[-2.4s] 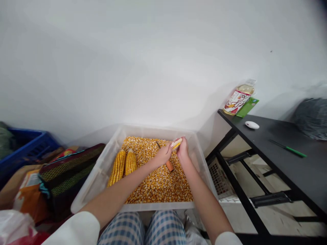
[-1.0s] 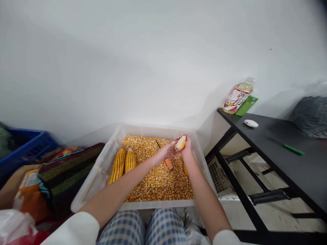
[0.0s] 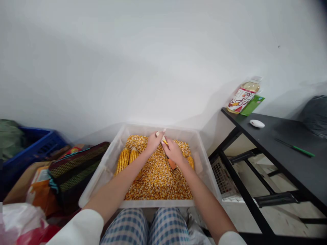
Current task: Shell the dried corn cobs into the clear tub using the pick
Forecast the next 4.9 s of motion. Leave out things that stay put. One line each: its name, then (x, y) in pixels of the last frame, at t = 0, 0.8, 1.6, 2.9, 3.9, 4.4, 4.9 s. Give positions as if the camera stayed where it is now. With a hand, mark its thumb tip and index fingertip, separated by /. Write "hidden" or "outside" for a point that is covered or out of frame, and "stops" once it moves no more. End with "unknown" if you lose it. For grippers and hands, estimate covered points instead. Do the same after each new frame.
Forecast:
pale, mostly shelled corn cob: (162, 139) (160, 149) (158, 139) (162, 134) (163, 134) (163, 135) (169, 132)
left hand: (163, 132)/(161, 138) (159, 138)/(158, 143) unknown
right hand: (163, 144)/(164, 140) (164, 145)/(159, 155) (164, 138)/(160, 143) (167, 140)/(166, 135) (167, 142)/(166, 134) (168, 142)/(167, 134) (174, 135)/(172, 133)

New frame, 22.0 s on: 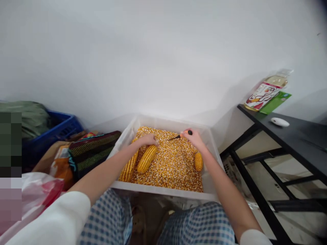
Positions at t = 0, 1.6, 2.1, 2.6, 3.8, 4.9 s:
orange-handled pick: (179, 136) (178, 133) (177, 134) (163, 130) (176, 131) (170, 123)
plump yellow corn cob: (147, 158) (159, 144) (159, 145) (160, 149) (159, 146) (160, 150)
left hand: (158, 146)/(153, 145) (162, 127)/(164, 134) (164, 127)/(165, 135) (168, 133)/(169, 140) (163, 129)/(164, 135) (166, 134)/(169, 143)
right hand: (183, 134)/(184, 134) (185, 128)/(187, 129) (184, 128)/(186, 129) (157, 116)/(161, 117) (183, 121)/(184, 124) (165, 108)/(168, 112)

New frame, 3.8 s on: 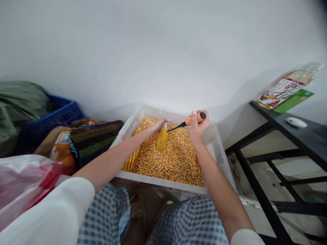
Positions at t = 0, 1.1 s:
orange-handled pick: (184, 124) (177, 115)
left hand: (168, 120)/(169, 127) (172, 126)/(174, 136)
right hand: (195, 112)/(195, 116) (174, 97)/(177, 103)

